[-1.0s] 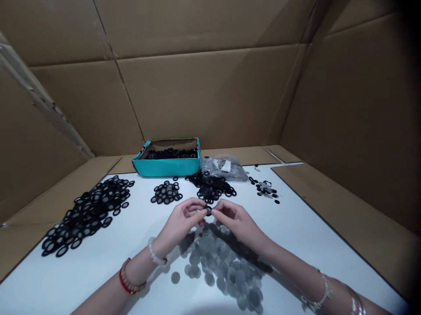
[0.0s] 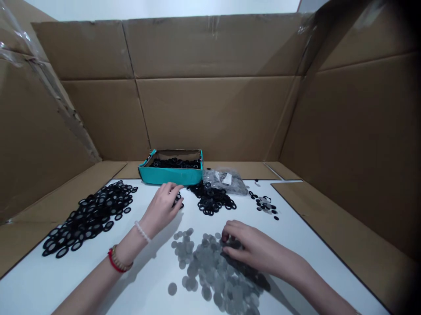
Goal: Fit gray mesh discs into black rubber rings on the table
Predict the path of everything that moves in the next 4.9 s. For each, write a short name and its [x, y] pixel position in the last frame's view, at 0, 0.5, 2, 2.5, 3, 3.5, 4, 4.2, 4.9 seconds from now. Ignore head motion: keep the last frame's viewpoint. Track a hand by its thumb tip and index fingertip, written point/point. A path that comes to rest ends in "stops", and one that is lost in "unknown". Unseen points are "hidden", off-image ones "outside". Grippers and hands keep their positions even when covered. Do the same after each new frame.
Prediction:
left hand: [182, 200]/[185, 191] [206, 206]/[208, 203] [219, 224]/[218, 226] [219, 225]/[216, 228] [217, 223]/[213, 227] [218, 227]/[218, 226] [217, 223]/[216, 224] [216, 223]/[214, 224] [210, 227]/[213, 230]
right hand: [227, 248]/[225, 246] [226, 250]/[219, 247] [216, 221]/[217, 217] [217, 221]/[223, 230] [216, 224]/[222, 235] [221, 221]/[223, 230] [221, 222]/[225, 232] [219, 224]/[221, 233] [219, 230]/[224, 237]

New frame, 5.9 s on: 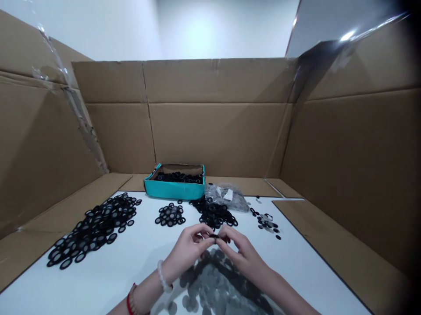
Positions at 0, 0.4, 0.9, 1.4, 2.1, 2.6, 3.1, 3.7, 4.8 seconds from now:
left hand: [215, 237]/[215, 237] [209, 235]/[214, 237] [215, 236]/[215, 235] [213, 237]/[214, 239] [217, 236]/[214, 237] [218, 238]/[214, 239] [219, 236]/[217, 236] [219, 239]/[218, 245] [217, 236]/[217, 233]
right hand: [219, 237]/[224, 247] [214, 235]/[215, 241] [217, 236]/[220, 243] [218, 239]/[222, 246] [219, 238]/[225, 247] [217, 239]/[220, 247] [217, 239]/[222, 250] [218, 235]/[224, 252] [220, 228]/[224, 239]

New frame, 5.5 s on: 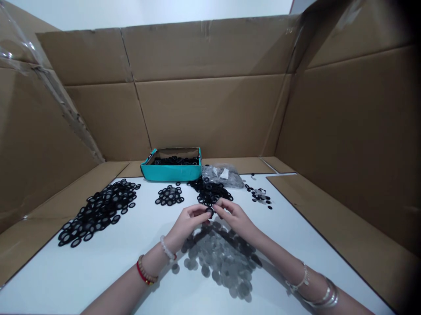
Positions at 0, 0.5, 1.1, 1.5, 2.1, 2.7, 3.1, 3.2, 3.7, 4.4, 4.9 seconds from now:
black rubber ring: [210, 212] [209, 213] [210, 210] [208, 212] [210, 214] [209, 214] [173, 192] [167, 188] hidden hidden hidden
black rubber ring: hidden hidden hidden hidden hidden hidden hidden hidden [199, 197] [215, 204] [215, 204]
left hand: [214, 213]/[213, 214] [213, 215]/[211, 217] [204, 210]/[210, 204] [211, 213]/[208, 207] [213, 214]/[208, 207] [213, 215]/[209, 210] [178, 190]/[177, 193] [177, 189]/[178, 189] [202, 201]/[202, 197] [218, 208]/[218, 209] [217, 205]/[215, 209]
right hand: [214, 208]/[218, 216] [211, 215]/[216, 223] [214, 209]/[217, 217] [212, 212]/[215, 218] [211, 215]/[219, 225] [211, 214]/[219, 223] [215, 227]/[218, 227] [218, 237]/[217, 230] [217, 239]/[212, 238] [217, 204]/[218, 203] [219, 204]/[221, 208]

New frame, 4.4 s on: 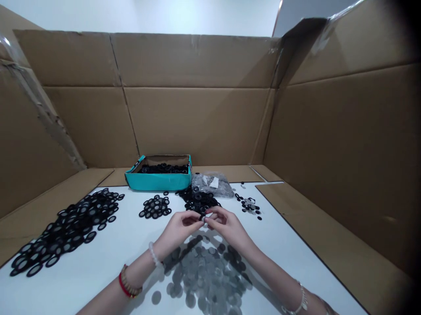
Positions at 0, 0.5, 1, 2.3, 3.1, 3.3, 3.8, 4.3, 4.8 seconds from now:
left hand: [206, 222]/[206, 223] [205, 219]/[203, 223] [205, 219]/[203, 213] [205, 220]/[201, 213] [204, 216]/[198, 211] [206, 220]/[200, 213] [204, 222]/[205, 217] [203, 220]/[205, 212] [204, 219]/[205, 213]
right hand: [205, 218]/[206, 215] [207, 217]/[209, 222] [203, 218]/[206, 221] [207, 218]/[212, 225] [206, 220]/[212, 228] [207, 221]/[215, 229] [208, 224]/[213, 233] [203, 224]/[204, 231] [208, 222]/[213, 233]

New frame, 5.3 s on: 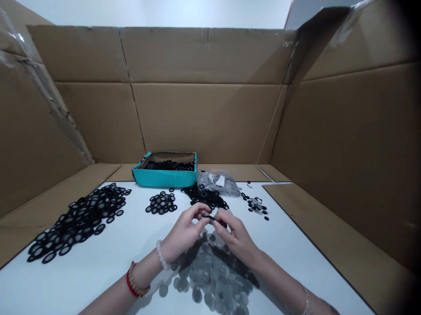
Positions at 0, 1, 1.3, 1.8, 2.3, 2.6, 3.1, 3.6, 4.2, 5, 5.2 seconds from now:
right hand: [214, 220]/[219, 231] [211, 219]/[214, 231] [211, 220]/[215, 232] [211, 218]/[212, 229] [212, 218]/[215, 229] [214, 214]/[214, 220] [214, 212]/[218, 224] [212, 215]/[213, 221] [211, 217]/[215, 226] [213, 212]/[217, 225] [214, 211]/[216, 225]

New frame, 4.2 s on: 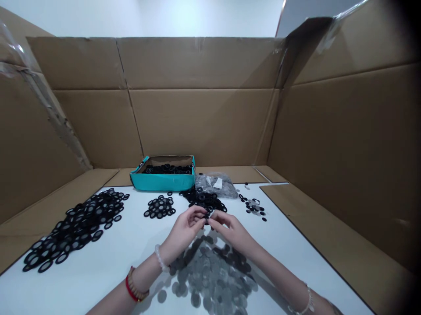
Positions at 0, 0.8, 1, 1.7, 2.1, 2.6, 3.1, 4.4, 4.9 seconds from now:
left hand: [208, 219]/[208, 214] [206, 214]/[207, 212] [206, 215]/[207, 213] [188, 211]/[191, 209] [196, 211]/[198, 213] [210, 221]/[207, 217] [207, 216]/[202, 210] stops
right hand: [208, 220]/[213, 229] [210, 215]/[215, 228] [211, 214]/[213, 228] [210, 272]/[202, 264] [208, 241]/[202, 245] [209, 219]/[209, 219] [209, 219]/[216, 223] stops

